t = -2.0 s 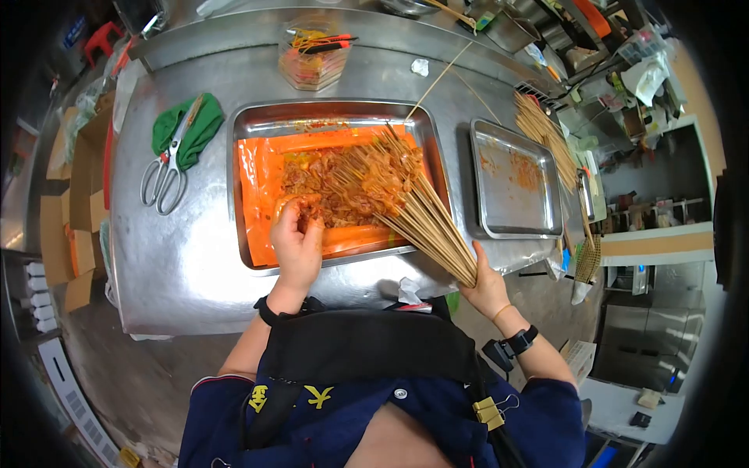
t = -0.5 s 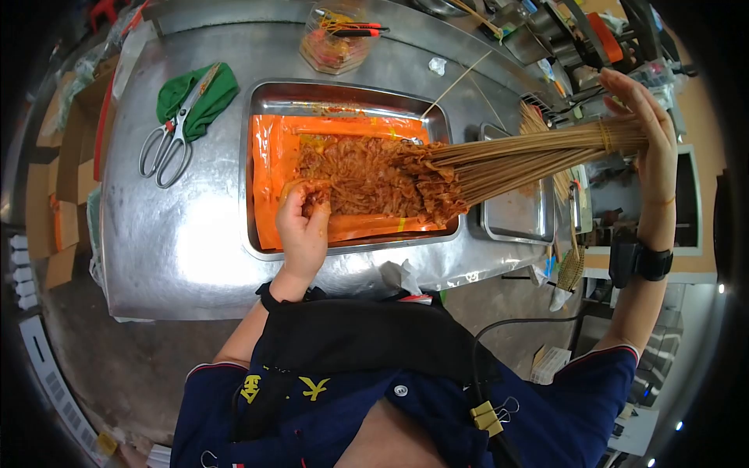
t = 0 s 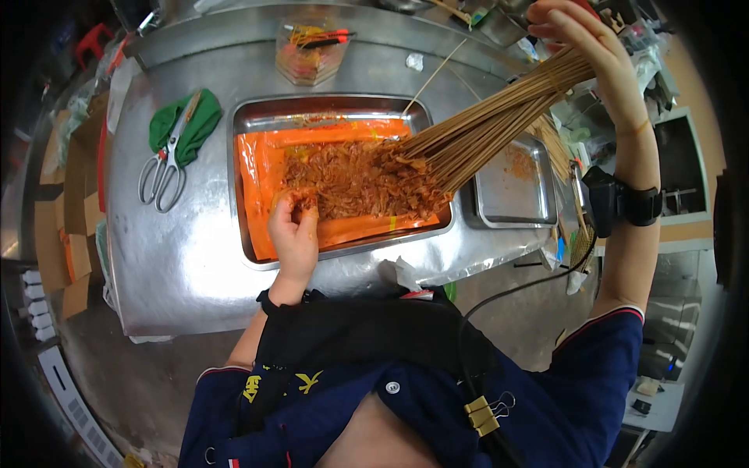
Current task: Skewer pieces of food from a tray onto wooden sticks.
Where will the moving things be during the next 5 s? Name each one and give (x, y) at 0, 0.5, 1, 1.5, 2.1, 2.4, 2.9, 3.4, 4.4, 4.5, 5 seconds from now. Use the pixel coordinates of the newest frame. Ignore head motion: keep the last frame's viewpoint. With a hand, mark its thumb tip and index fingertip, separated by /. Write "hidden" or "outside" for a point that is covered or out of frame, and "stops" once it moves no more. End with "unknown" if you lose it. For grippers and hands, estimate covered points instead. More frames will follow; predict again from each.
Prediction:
bundle of meat-loaded wooden skewers: (480, 131) (481, 160) (514, 151) (491, 160) (491, 167) (547, 153) (551, 162) (551, 163) (549, 202) (550, 199) (543, 206)
left hand: (312, 203)/(311, 194) (305, 208)/(303, 196) (308, 205)/(306, 195) (315, 205)/(310, 193) (331, 191)/(318, 184) (315, 211)/(301, 198) (308, 205)/(302, 189) (305, 208)/(302, 193) (300, 203)/(298, 191) stops
right hand: (556, 16)/(535, 8) (590, 104)/(584, 102) (597, 161)/(601, 147) (559, 169)/(562, 157) (567, 158)/(570, 146) (619, 144)/(613, 133) (580, 151)/(578, 150) (581, 152)/(579, 153) (538, 248)/(553, 238) (538, 249)/(552, 241) (534, 253)/(545, 246)

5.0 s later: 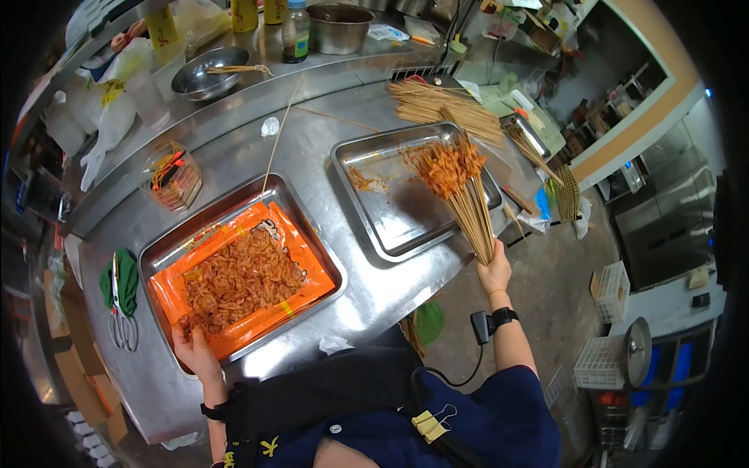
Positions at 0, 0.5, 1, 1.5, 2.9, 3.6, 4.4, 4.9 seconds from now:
bundle of meat-loaded wooden skewers: (465, 198) (469, 196) (480, 179) (487, 165) (473, 185) (473, 194) stops
left hand: (195, 326)/(191, 316) (193, 326)/(187, 317) (193, 326)/(187, 314) (190, 328)/(184, 318) (194, 327)/(189, 317) (209, 320)/(203, 310) (273, 272)/(251, 245) (243, 267)/(244, 258)
right hand: (480, 254)/(490, 239) (501, 238)/(507, 234) (520, 235)/(519, 213) (543, 161)/(534, 135) (488, 235)/(496, 225) (354, 300)/(352, 296) (357, 289)/(356, 285) (359, 288)/(359, 284)

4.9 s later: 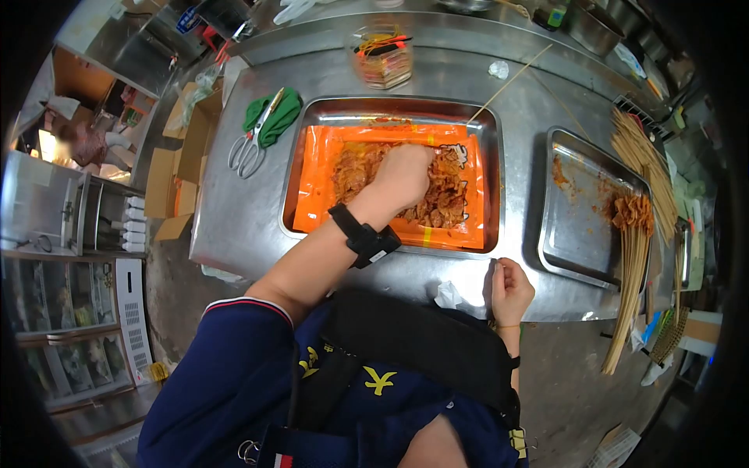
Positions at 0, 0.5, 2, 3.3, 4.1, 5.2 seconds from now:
left hand: (419, 171)/(424, 164) (410, 206)/(419, 165) (418, 222)/(418, 181) (399, 213)/(405, 186) (388, 185)/(397, 165) (380, 197)/(369, 172)
right hand: (500, 267)/(502, 264) (499, 267)/(501, 262) (501, 270)/(502, 266) (498, 272)/(500, 267) (499, 267)/(501, 263) (523, 385)/(515, 385)

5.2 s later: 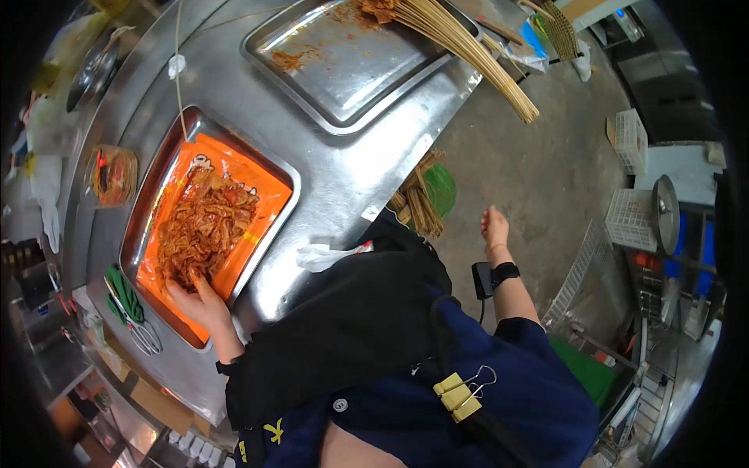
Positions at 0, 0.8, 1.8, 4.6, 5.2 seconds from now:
bundle of bare wooden skewers: (421, 207) (421, 207) hidden (662, 185) (600, 133)
left hand: (192, 269)/(172, 265) (189, 269)/(163, 272) (187, 270)/(166, 274) (185, 290)/(165, 299) (179, 291)/(164, 285)
right hand: (488, 204)/(483, 212) (439, 232)/(432, 235) (423, 151)/(424, 141) (574, 180)/(582, 166) (577, 91)/(580, 81)

